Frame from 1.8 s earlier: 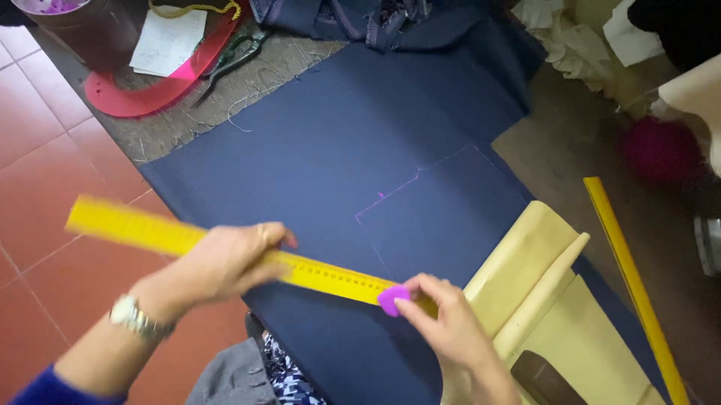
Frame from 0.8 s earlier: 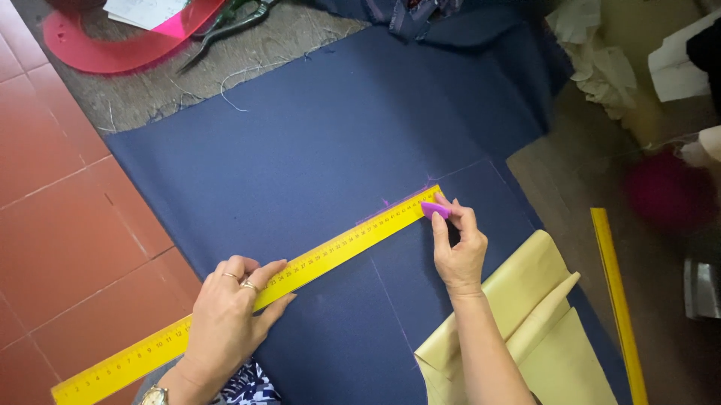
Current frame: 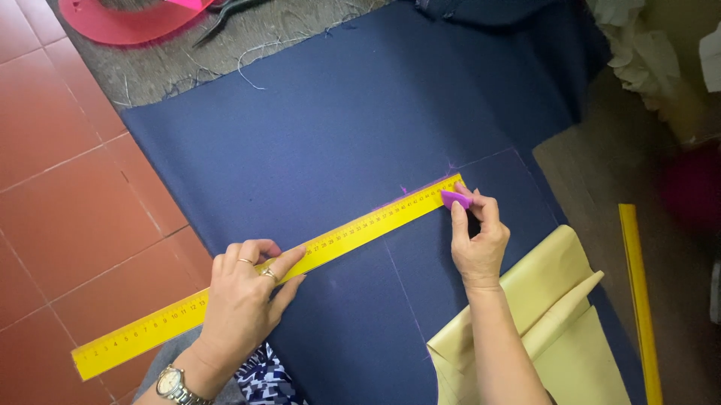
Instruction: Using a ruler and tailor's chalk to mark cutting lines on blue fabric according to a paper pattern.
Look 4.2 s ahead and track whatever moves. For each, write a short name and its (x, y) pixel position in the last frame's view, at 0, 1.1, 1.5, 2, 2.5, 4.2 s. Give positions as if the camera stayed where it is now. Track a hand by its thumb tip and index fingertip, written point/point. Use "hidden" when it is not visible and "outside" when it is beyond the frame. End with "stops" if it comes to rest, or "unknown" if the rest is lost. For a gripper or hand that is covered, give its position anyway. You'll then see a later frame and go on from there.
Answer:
wide yellow ruler with printed numbers: (270, 275) (265, 278) (265, 277) (267, 276) (270, 274) (280, 163)
purple tailor's chalk: (455, 199) (454, 200) (453, 199) (372, 205) (344, 215) (621, 276)
left hand: (299, 278)/(301, 249) (372, 264)/(393, 224) (386, 257)/(393, 221) (381, 260)/(392, 232) (382, 262)/(389, 238) (349, 186)/(340, 165)
right hand: (450, 203)/(457, 198) (451, 205)/(455, 197) (452, 205)/(455, 196) (371, 209)/(370, 204) (346, 220)/(346, 216) outside

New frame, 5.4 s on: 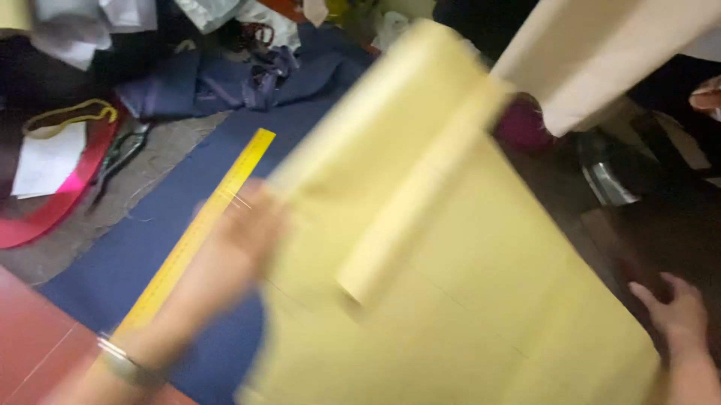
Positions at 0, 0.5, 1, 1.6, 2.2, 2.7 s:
tan paper pattern: (434, 259) (182, 148) outside (1, 125) outside outside

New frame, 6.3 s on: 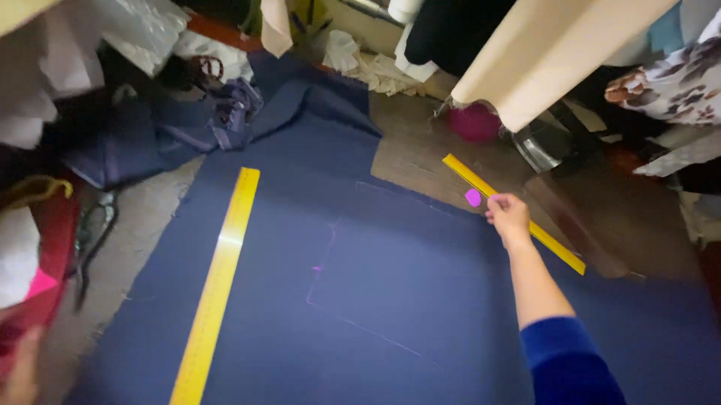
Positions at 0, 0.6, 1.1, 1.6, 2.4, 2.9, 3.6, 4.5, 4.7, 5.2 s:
wide yellow ruler with printed numbers: (214, 298) (204, 327) (252, 325) (267, 351) (254, 334) (291, 312) (284, 322) (289, 311) (288, 311) (283, 318)
purple tailor's chalk: (473, 197) (473, 199) (449, 170) (392, 209) (403, 169) (388, 169) (376, 174) (365, 185) stops
right hand: (489, 203)/(490, 200) (469, 200)/(481, 195) (449, 174)/(453, 166) (395, 215)/(393, 210) (404, 173)/(408, 171) (389, 171)/(392, 170) (378, 179)/(380, 176) (365, 187)/(370, 183) stops

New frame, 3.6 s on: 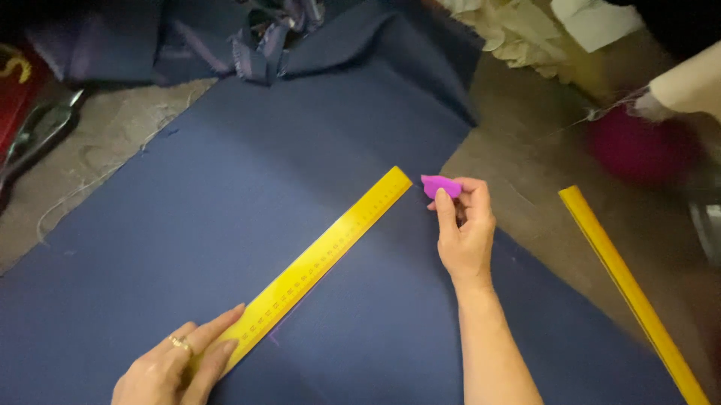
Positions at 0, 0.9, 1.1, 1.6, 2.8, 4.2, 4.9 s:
wide yellow ruler with printed numbers: (239, 340) (259, 324) (259, 324) (246, 333) (274, 321) (259, 334) (221, 332)
purple tailor's chalk: (440, 187) (417, 197) (416, 196) (417, 196) (356, 253) (415, 303) (452, 346)
left hand: (226, 346)/(238, 307) (236, 360)/(230, 329) (235, 359)/(230, 328) (236, 354)/(233, 331) (294, 304)/(327, 257) (278, 308)/(306, 269) (218, 352)/(196, 362)
right hand: (442, 194)/(447, 190) (417, 200)/(427, 196) (416, 200)/(427, 194) (418, 200)/(428, 196) (353, 258)/(357, 252) (419, 304)/(418, 305) (453, 346)/(456, 344)

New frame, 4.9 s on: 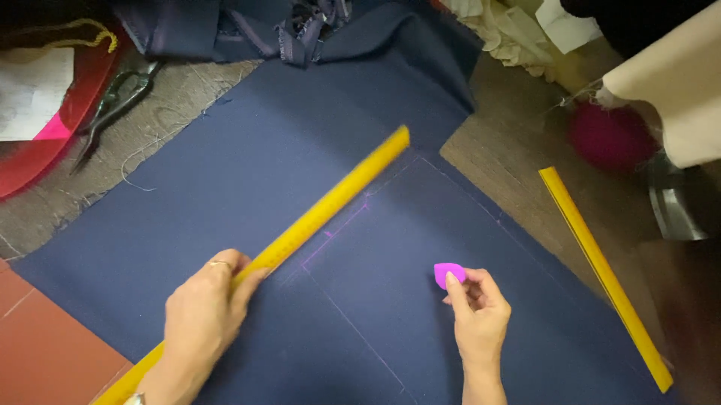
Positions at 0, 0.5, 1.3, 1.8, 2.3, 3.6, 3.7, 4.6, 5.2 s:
wide yellow ruler with printed numbers: (254, 272) (302, 315) (315, 320) (303, 300) (261, 85) (257, 92) (257, 89) (249, 95) (301, 262)
purple tailor's chalk: (449, 275) (449, 281) (453, 281) (460, 284) (490, 286) (423, 245) (424, 245) (410, 245) (487, 249)
left hand: (264, 272)/(245, 280) (300, 316)/(304, 290) (320, 319)/(318, 295) (305, 295)/(312, 272) (293, 92)/(287, 96) (288, 124)/(264, 103) (288, 122)/(264, 100) (277, 119)/(251, 103) (300, 255)/(301, 240)
right hand: (450, 277)/(452, 277) (452, 284)/(452, 284) (454, 285)/(455, 282) (462, 287)/(467, 285) (492, 287)/(494, 286) (421, 248)/(431, 235) (422, 247)/(432, 235) (405, 246)/(411, 237) (492, 257)/(497, 248)

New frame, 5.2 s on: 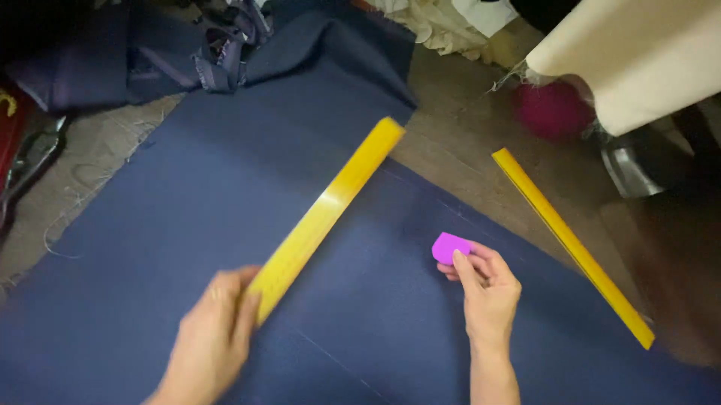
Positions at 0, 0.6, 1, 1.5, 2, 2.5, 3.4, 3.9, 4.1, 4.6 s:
wide yellow ruler with printed numbers: (259, 301) (286, 349) (284, 347) (282, 353) (279, 360) (288, 348) (288, 351) (300, 341) stops
purple tailor's chalk: (451, 249) (438, 246) (438, 249) (442, 246) (444, 250) (375, 254) (406, 249) (385, 253) (383, 252) (371, 263)
left hand: (255, 295)/(257, 278) (282, 350)/(285, 319) (279, 350)/(283, 324) (282, 350)/(286, 323) (281, 352)/(285, 324) (287, 348)/(289, 320) (295, 345)/(296, 319) (306, 337)/(304, 311) stops
right hand: (456, 256)/(460, 245) (441, 255)/(446, 245) (444, 255)/(449, 250) (448, 252)/(455, 250) (450, 252)/(457, 251) (373, 261)/(373, 257) (404, 254)/(408, 247) (382, 254)/(391, 237) (375, 253)/(386, 237) (364, 267)/(370, 256)

